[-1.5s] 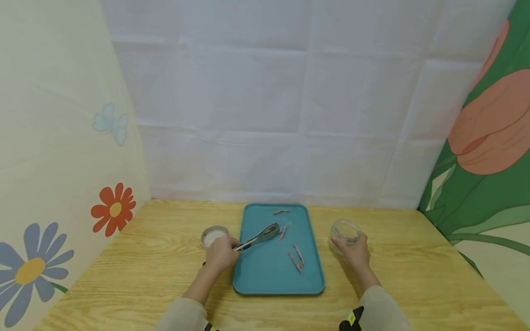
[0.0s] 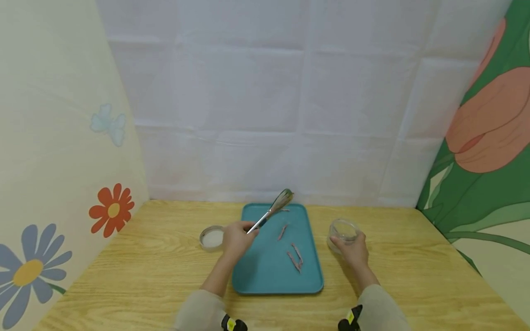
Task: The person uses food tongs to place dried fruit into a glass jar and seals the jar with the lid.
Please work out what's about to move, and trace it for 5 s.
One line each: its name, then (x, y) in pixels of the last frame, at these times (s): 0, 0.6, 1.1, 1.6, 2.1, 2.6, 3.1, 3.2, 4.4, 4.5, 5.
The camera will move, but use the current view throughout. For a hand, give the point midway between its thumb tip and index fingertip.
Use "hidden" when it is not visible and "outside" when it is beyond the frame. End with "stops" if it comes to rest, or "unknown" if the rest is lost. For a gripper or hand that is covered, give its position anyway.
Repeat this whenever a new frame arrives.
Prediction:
metal food tongs: (263, 219) (292, 214) (310, 223) (316, 232) (318, 238) (318, 238) (309, 232) (306, 230) (262, 207) (263, 210) (262, 216)
pink dried fruit strip: (284, 197) (314, 191) (333, 202) (339, 214) (340, 220) hidden hidden hidden hidden hidden hidden
left hand: (249, 228) (277, 223) (295, 232) (302, 240) (303, 245) (302, 246) (295, 239) (293, 237) (251, 214) (251, 216) (248, 225)

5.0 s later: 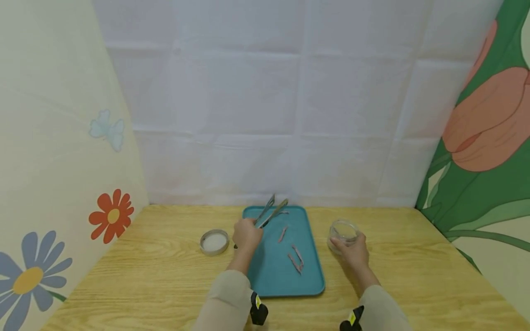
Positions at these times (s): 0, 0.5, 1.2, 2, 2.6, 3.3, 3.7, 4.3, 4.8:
metal food tongs: (263, 219) (263, 226) (264, 227) (260, 229) (262, 221) (281, 211) (295, 213) (308, 232) (312, 242)
pink dried fruit strip: (282, 213) (282, 213) (280, 213) (279, 214) (284, 199) (312, 183) (329, 186) (344, 208) (347, 219)
left hand: (248, 228) (249, 234) (250, 235) (246, 240) (250, 230) (272, 217) (283, 220) (295, 238) (298, 246)

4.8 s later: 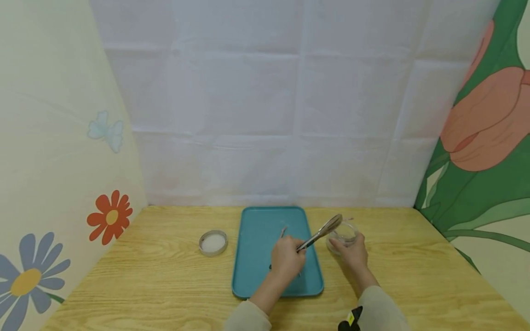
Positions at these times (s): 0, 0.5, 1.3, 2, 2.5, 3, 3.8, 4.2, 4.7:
metal food tongs: (311, 242) (312, 242) (307, 232) (279, 219) (262, 231) (263, 245) (261, 246) (261, 247) (258, 241)
pink dried fruit strip: (283, 232) (283, 232) (283, 232) (283, 232) (283, 232) (283, 232) (280, 233) (279, 233) (277, 223)
left hand: (297, 246) (298, 248) (292, 238) (267, 225) (250, 239) (247, 254) (243, 259) (242, 260) (244, 252)

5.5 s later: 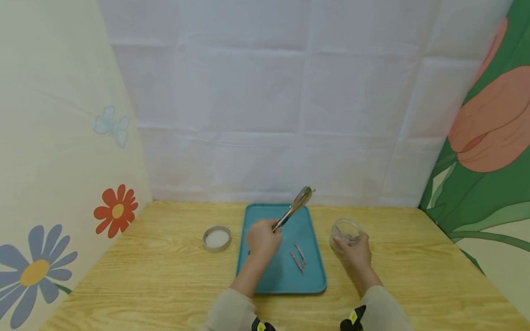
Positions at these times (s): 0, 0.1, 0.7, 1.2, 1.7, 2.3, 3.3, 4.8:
metal food tongs: (284, 219) (290, 218) (316, 227) (322, 238) (322, 239) (318, 234) (280, 236) (265, 262)
pink dried fruit strip: (307, 195) (314, 193) (343, 202) (348, 217) hidden hidden hidden hidden
left hand: (272, 226) (278, 225) (304, 232) (308, 243) (307, 247) (304, 243) (266, 246) (245, 272)

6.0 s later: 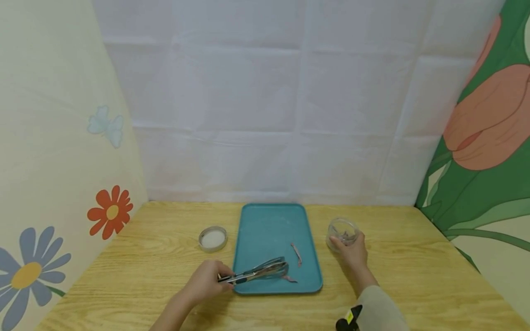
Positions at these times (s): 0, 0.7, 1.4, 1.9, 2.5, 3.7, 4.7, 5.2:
metal food tongs: (248, 276) (248, 276) (247, 279) (247, 274) (253, 247) (309, 231) (318, 240) (320, 238)
pink dried fruit strip: (287, 279) (287, 279) (285, 275) (284, 270) (288, 230) (337, 209) (343, 222) hidden
left hand: (226, 283) (225, 287) (224, 290) (224, 285) (234, 259) (294, 240) (302, 249) (304, 248)

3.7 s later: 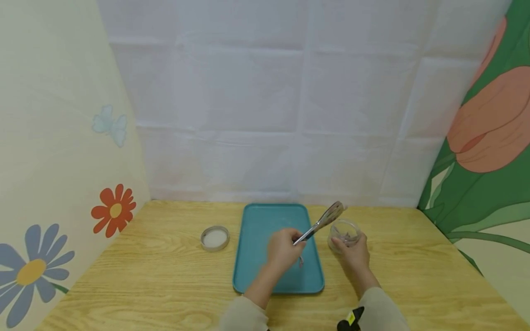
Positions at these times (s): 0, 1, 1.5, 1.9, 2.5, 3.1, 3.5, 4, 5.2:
metal food tongs: (311, 232) (320, 240) (321, 239) (315, 235) (291, 236) (275, 256) (275, 264) (276, 264) (272, 260)
pink dried fruit strip: (339, 210) (345, 223) hidden hidden hidden hidden hidden hidden hidden
pink dried fruit strip: (301, 260) (301, 260) (301, 260) (301, 260) (301, 260) (301, 260) (301, 260) (301, 260) (294, 244)
left hand: (296, 241) (304, 250) (305, 248) (300, 245) (277, 247) (258, 267) (256, 275) (255, 276) (253, 271)

